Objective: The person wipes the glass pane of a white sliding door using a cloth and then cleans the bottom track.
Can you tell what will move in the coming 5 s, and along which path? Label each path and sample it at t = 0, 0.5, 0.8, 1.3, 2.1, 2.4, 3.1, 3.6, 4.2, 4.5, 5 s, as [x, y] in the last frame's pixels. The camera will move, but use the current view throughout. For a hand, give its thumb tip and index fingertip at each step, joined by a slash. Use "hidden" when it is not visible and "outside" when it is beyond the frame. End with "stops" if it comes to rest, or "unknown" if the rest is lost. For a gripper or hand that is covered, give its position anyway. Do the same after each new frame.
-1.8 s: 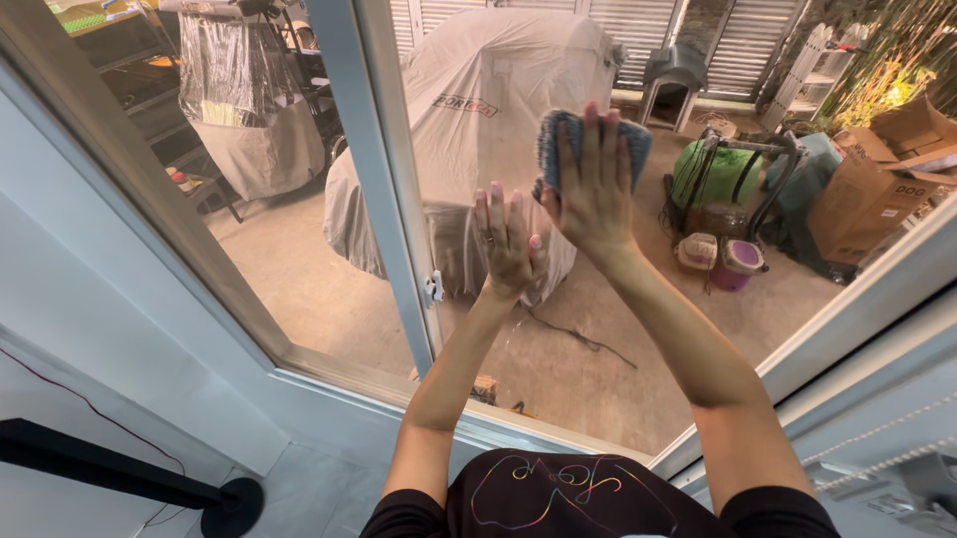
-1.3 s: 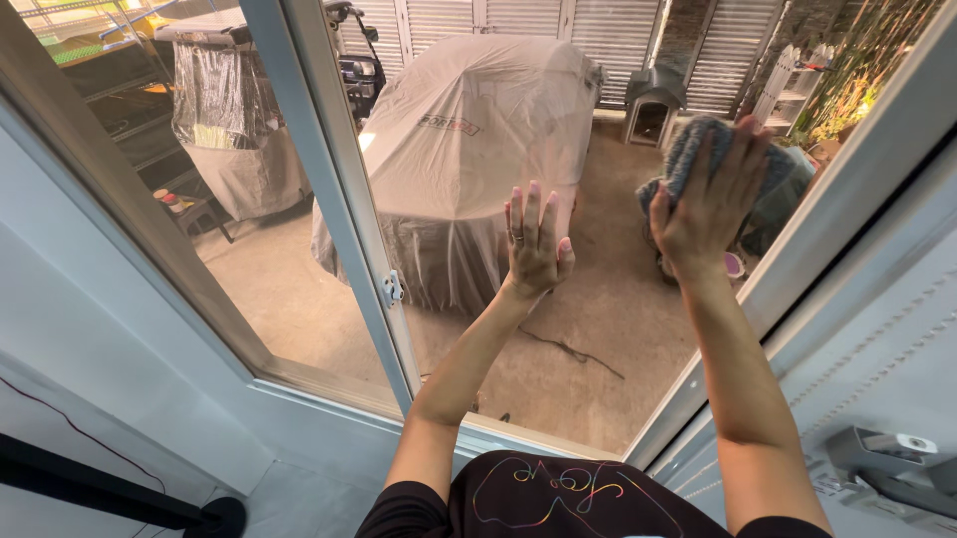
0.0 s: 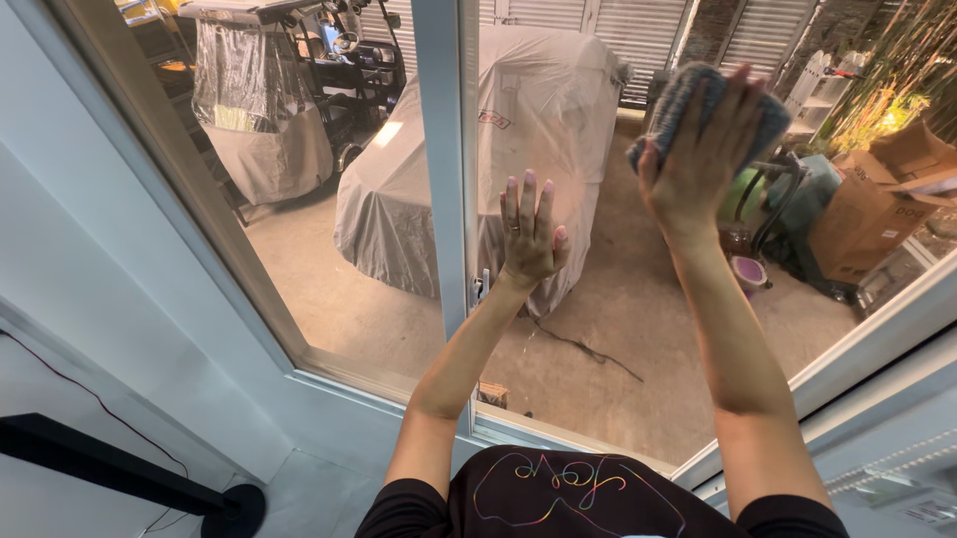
blue-gray microfiber cloth: [712, 120] [585, 110] [522, 115] [675, 136] [932, 149] [873, 121] [610, 91] [521, 116] [665, 97] [847, 124] [941, 137]
left hand: [559, 225]/[546, 184] [549, 229]/[535, 190] [546, 227]/[530, 189] [616, 226]/[601, 183] [694, 254]/[692, 207] [663, 250]/[657, 205] [580, 242]/[566, 201] [541, 239]/[524, 199] [578, 236]/[565, 195] [638, 238]/[627, 193] [684, 247]/[678, 200]
right hand: [655, 135]/[702, 77] [539, 134]/[559, 77] [496, 139]/[496, 87] [625, 159]/[649, 101] [847, 165]/[938, 110] [793, 139]/[870, 78] [557, 122]/[587, 52] [483, 140]/[495, 85] [608, 135]/[639, 64] [764, 143]/[832, 75] [858, 143]/[948, 88]

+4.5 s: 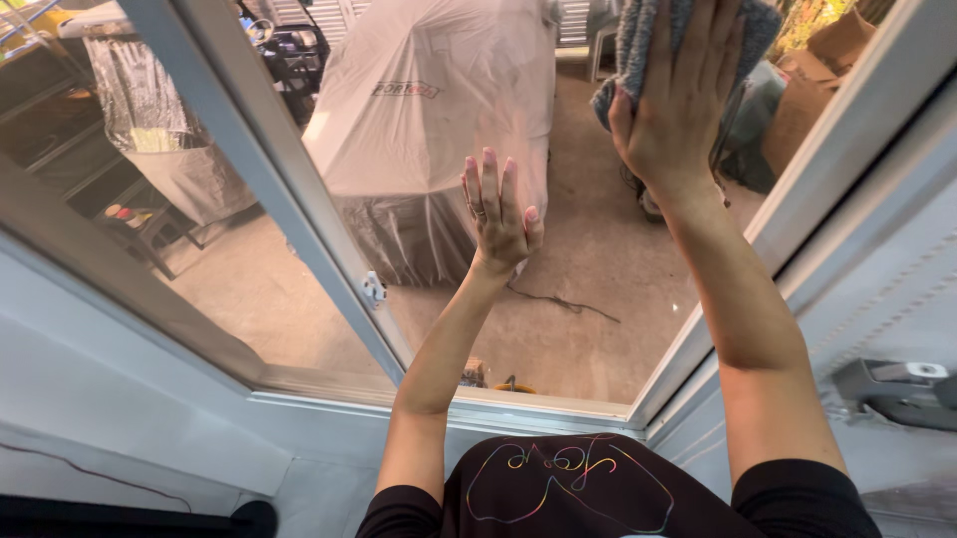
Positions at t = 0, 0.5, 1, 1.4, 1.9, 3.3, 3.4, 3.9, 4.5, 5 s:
blue-gray microfiber cloth: [691, 48] [785, 44] [717, 27] [575, 10] [396, 26] [771, 2] [796, 3] outside outside [415, 15]
left hand: [529, 204]/[507, 161] [576, 203]/[557, 158] [564, 205]/[544, 158] [499, 193]/[472, 149] [430, 188]/[391, 150] [560, 174]/[536, 127] [569, 175]/[548, 127] [567, 180]/[544, 133] [494, 179]/[461, 133] [440, 176]/[404, 134]
right hand: [620, 84]/outside [711, 65]/outside [639, 66]/outside [511, 62]/outside [364, 80]/outside [691, 33]/outside [716, 30]/outside [704, 20]/outside outside [386, 55]/outside

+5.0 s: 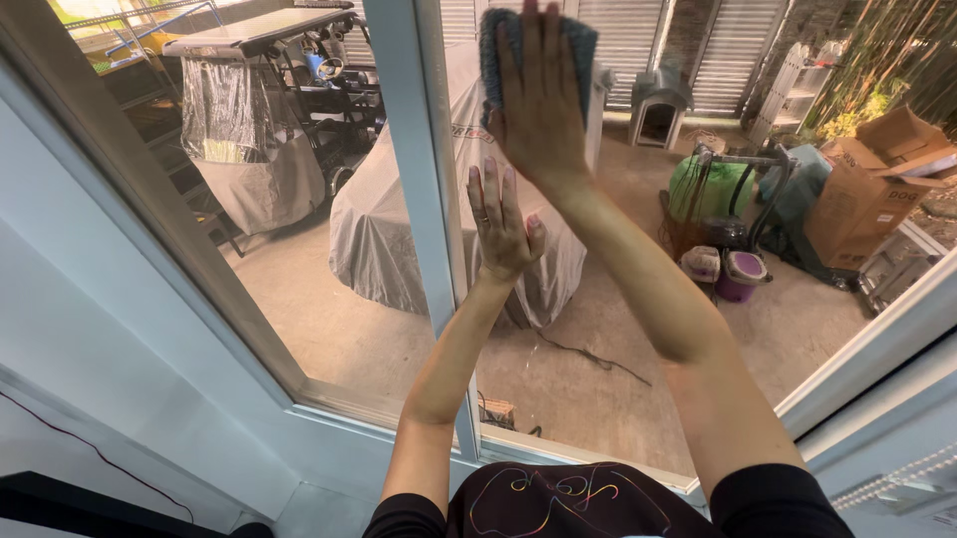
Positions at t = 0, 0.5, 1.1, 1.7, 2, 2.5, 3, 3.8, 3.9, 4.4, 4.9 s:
blue-gray microfiber cloth: [537, 69] [487, 86] [682, 54] [932, 58] [941, 49] [817, 33] [561, 22] [562, 19] [621, 8] outside outside
left hand: [530, 212]/[505, 170] [515, 213]/[484, 174] [612, 222]/[591, 176] [685, 228]/[674, 178] [670, 231]/[657, 182] [614, 225]/[593, 177] [547, 216]/[521, 171] [540, 209]/[512, 165] [556, 202]/[529, 155] [649, 150]/[632, 90] [667, 106]/[647, 39]
right hand: [501, 100]/[511, 28] [458, 113]/[457, 52] [619, 97]/[653, 13] [834, 74]/[930, 2] [841, 78]/[938, 4] [749, 43]/outside [512, 64]/outside [518, 62]/outside [570, 44]/outside outside outside

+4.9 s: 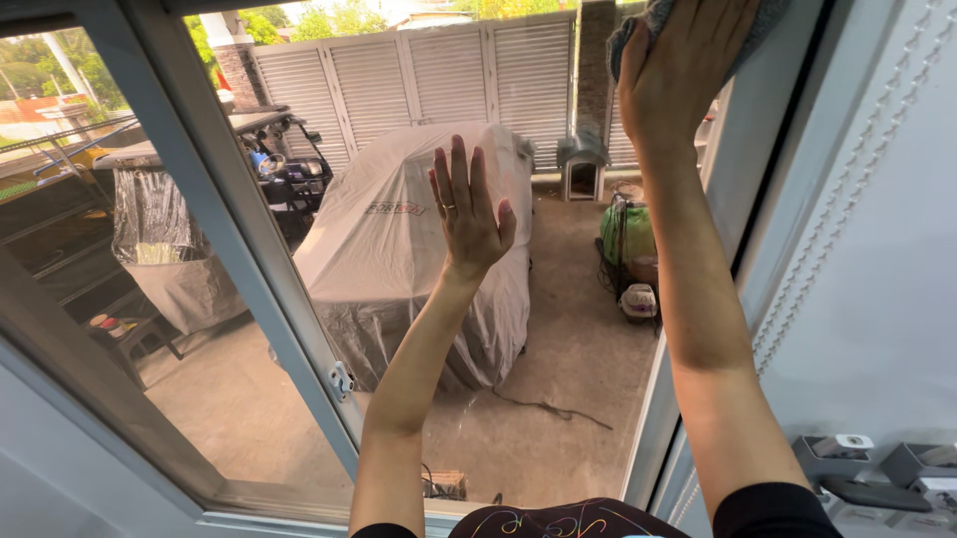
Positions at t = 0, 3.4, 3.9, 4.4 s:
blue-gray microfiber cloth: [703, 22] hidden [336, 64] [439, 75]
left hand: [502, 197]/[473, 151] [348, 187]/[300, 137] [369, 189]/[316, 140] [357, 193]/[312, 147]

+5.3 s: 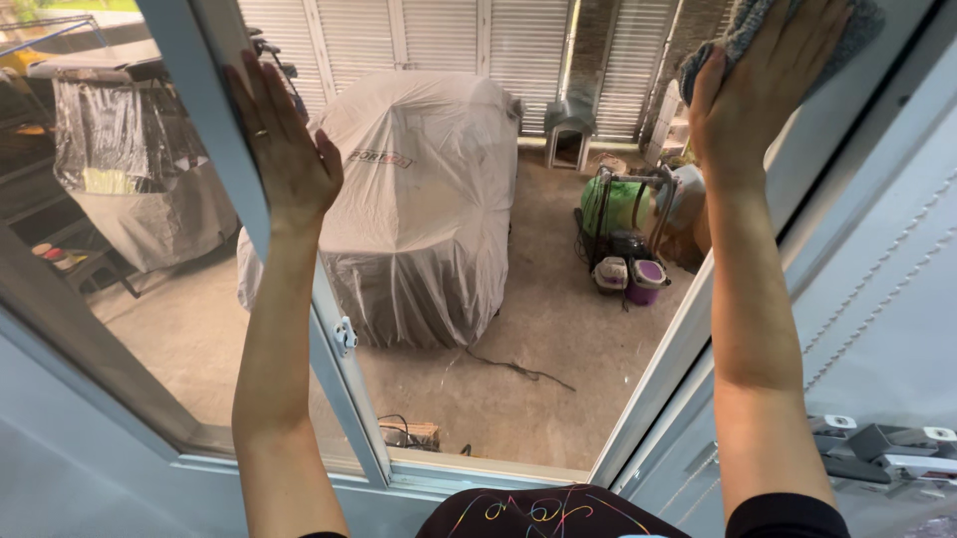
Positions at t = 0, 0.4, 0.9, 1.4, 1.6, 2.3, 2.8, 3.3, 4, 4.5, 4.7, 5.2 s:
blue-gray microfiber cloth: [792, 37] [606, 45] [366, 91] [333, 111] [375, 114] [592, 145] [653, 150] [674, 240] [677, 309] [667, 329] [651, 350] [627, 390]
left hand: [313, 131]/[263, 71] [320, 138]/[263, 77] [319, 155]/[267, 94] [332, 159]/[275, 100] [328, 156]/[272, 99] [507, 211]/[510, 168] [624, 195]/[616, 133] [632, 280]/[637, 229] [611, 332]/[641, 309] [634, 329]/[638, 314] [613, 309]/[613, 306] [592, 329]/[602, 326]
right hand: [721, 53]/outside [544, 61]/[582, 1] [333, 126]/[325, 56] [304, 145]/[291, 81] [342, 155]/[344, 94] [547, 179]/[567, 108] [648, 168]/[683, 127] [721, 231]/[721, 201] [723, 304]/[723, 264] [726, 323]/[699, 282] [680, 365]/[673, 338] [657, 410]/[701, 344]

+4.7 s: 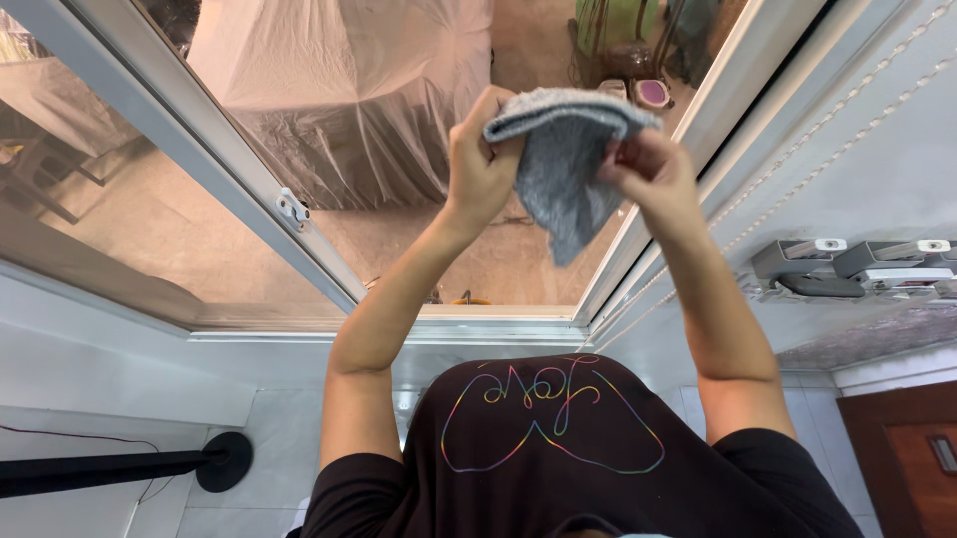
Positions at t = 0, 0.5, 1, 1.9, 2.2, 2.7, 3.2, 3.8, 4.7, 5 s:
blue-gray microfiber cloth: [571, 161] [552, 208] [584, 225] outside outside outside outside outside outside outside
left hand: [526, 118]/[526, 115] [516, 149]/[528, 144] [557, 233]/[506, 138] outside outside outside outside outside outside outside
right hand: [604, 175]/[600, 148] [580, 224]/[629, 151] [624, 189]/[628, 146] outside outside outside outside outside outside outside

